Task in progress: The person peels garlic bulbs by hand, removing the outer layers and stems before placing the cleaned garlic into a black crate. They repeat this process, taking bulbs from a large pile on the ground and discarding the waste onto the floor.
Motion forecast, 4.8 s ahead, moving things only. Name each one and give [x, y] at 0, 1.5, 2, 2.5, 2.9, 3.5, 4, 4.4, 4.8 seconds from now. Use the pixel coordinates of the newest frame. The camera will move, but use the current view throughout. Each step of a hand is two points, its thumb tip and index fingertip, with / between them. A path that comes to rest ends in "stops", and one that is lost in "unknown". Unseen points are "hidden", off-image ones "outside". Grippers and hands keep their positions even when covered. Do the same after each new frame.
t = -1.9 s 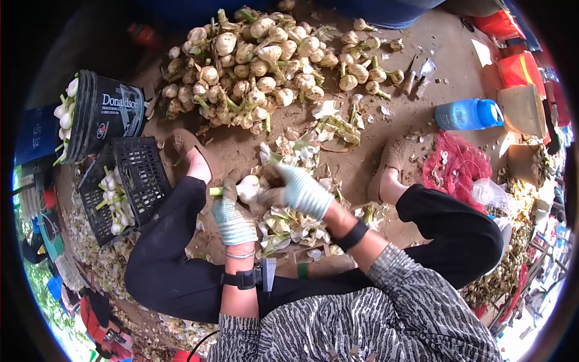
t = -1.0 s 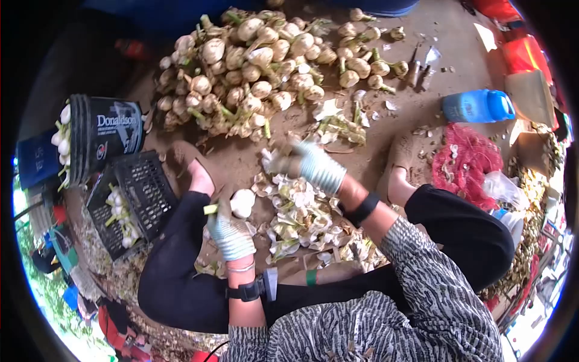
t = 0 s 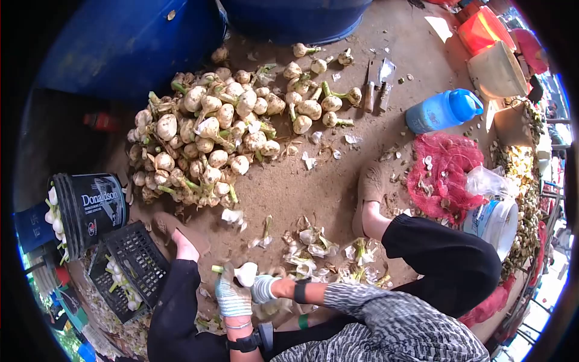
garlic bulb: hidden [271, 294] [267, 337] [262, 335] [258, 335] [255, 335] [260, 336] [244, 318] [250, 314]
left hand: [222, 265]/[231, 262] [290, 306]/[255, 275] [260, 351]/[264, 313] [258, 347]/[259, 320] [238, 342]/[259, 324] [264, 352]/[242, 322] [285, 347]/[238, 325] [242, 320]/[239, 304] [238, 319]/[240, 302]
right hand: [248, 284]/[238, 276] [267, 281]/[265, 272] [281, 334]/[276, 320] [272, 331]/[266, 318] [271, 332]/[267, 320] [269, 323]/[263, 318] [273, 330]/[268, 325] [276, 324]/[273, 319] [282, 309]/[277, 303]

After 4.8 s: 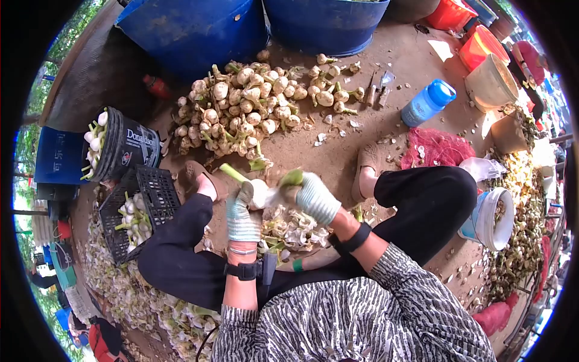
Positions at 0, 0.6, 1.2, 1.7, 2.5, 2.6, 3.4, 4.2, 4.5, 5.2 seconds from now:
garlic bulb: [258, 194] [260, 199] [266, 201] [263, 203] [247, 194] [244, 192] [273, 191] outside hidden hidden
garlic bulb: hidden hidden hidden hidden hidden hidden hidden [310, 113] [287, 113] [277, 181]
left hand: [249, 186]/[253, 182] [247, 187]/[255, 187] [270, 190]/[267, 192] [262, 184]/[262, 189] [225, 179]/[238, 179] [218, 178]/[233, 176] [263, 175]/[276, 181] [303, 5]/[296, 11] [297, 114]/[293, 114] [292, 189]/[278, 166]
right hand: [285, 195]/[282, 190] [275, 198]/[281, 189] [281, 202]/[280, 194] [274, 200]/[273, 195] [288, 192]/[290, 192] [285, 199]/[288, 198] [328, 143]/[332, 139] [307, 112]/[316, 111] [305, 111]/[305, 103] [289, 168]/[285, 169]

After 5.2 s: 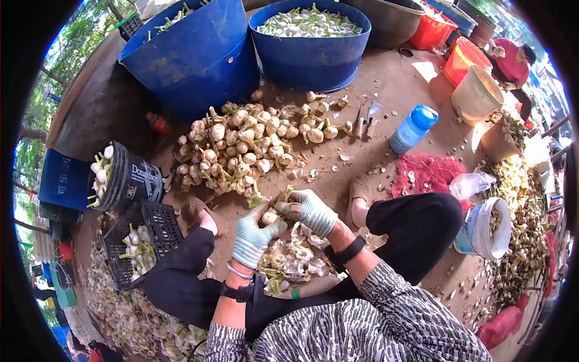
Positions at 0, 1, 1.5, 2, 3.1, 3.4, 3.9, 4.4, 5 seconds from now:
garlic bulb: [330, 132] [330, 132] [330, 132] [330, 132] [331, 131] [314, 142] [291, 180] [275, 226] [264, 229]
left hand: [282, 224]/[270, 204] [269, 208]/[267, 202] [265, 201]/[271, 200] [272, 205]/[270, 205] [279, 40]/[293, 51] [312, 146]/[300, 142] [301, 192]/[289, 166] [273, 231]/[274, 205] [264, 231]/[261, 216]
right hand: [279, 206]/[276, 207] [286, 202]/[281, 201] [282, 213]/[287, 206] [281, 219]/[283, 214] [331, 135]/[328, 126] [320, 143]/[319, 132] [300, 162]/[297, 166] [281, 207]/[279, 207] [276, 213]/[275, 217]

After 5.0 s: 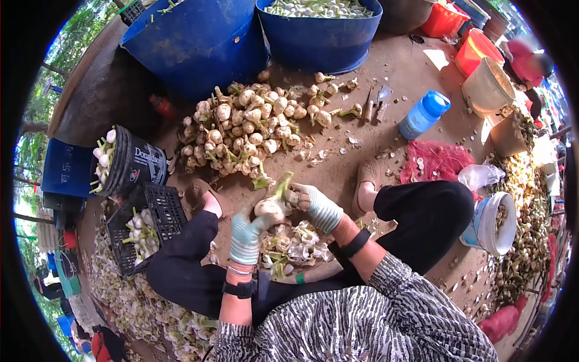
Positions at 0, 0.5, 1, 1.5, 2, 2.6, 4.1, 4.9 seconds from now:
garlic bulb: [270, 211] [264, 211] [250, 205] [259, 202] [240, 202] [231, 191] hidden hidden
garlic bulb: [323, 118] [323, 118] [323, 118] [323, 118] [323, 118] [323, 118] [319, 115] [269, 191]
left hand: [270, 214]/[267, 198] [243, 200]/[269, 207] [239, 199]/[248, 197] [265, 204]/[264, 202] [236, 194]/[252, 198] [224, 182]/[239, 185] [216, 160]/[218, 159] [267, 194]/[267, 177]
right hand: [283, 195]/[282, 199] [274, 211]/[272, 207] [273, 213]/[270, 209] [278, 214]/[275, 209] [291, 212]/[290, 207] [279, 213]/[271, 183] [319, 116]/[322, 114] [273, 174]/[275, 179]

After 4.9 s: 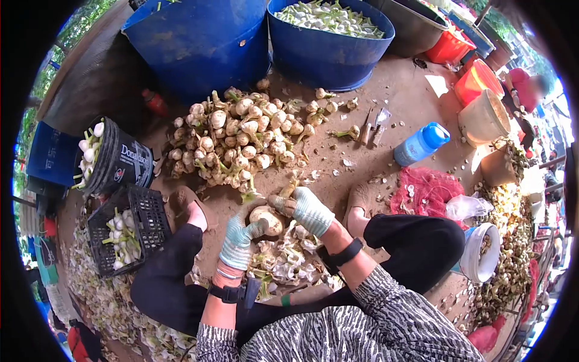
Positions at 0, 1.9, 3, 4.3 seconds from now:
garlic bulb: [266, 220] [189, 300] [212, 248] hidden
left hand: [265, 225]/[264, 202] [220, 263]/[233, 248] [204, 224]/[217, 224] [232, 199]/[225, 191]
right hand: [272, 202]/[272, 206] [290, 250]/[286, 249] [257, 293]/[250, 286] [261, 186]/[260, 182]

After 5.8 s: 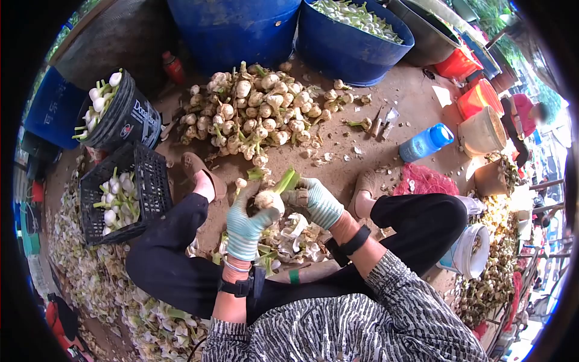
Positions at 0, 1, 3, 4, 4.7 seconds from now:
garlic bulb: [269, 203] [271, 226] [256, 219] [243, 219] [162, 197]
left hand: [274, 206]/[260, 187] [265, 214]/[269, 212] [247, 201]/[249, 201] [230, 199]/[238, 204] [147, 184]/[158, 180]
right hand: [285, 194]/[279, 191] [298, 220]/[300, 214] [279, 229]/[268, 219] [259, 221]/[255, 197] [286, 215]/[284, 211]

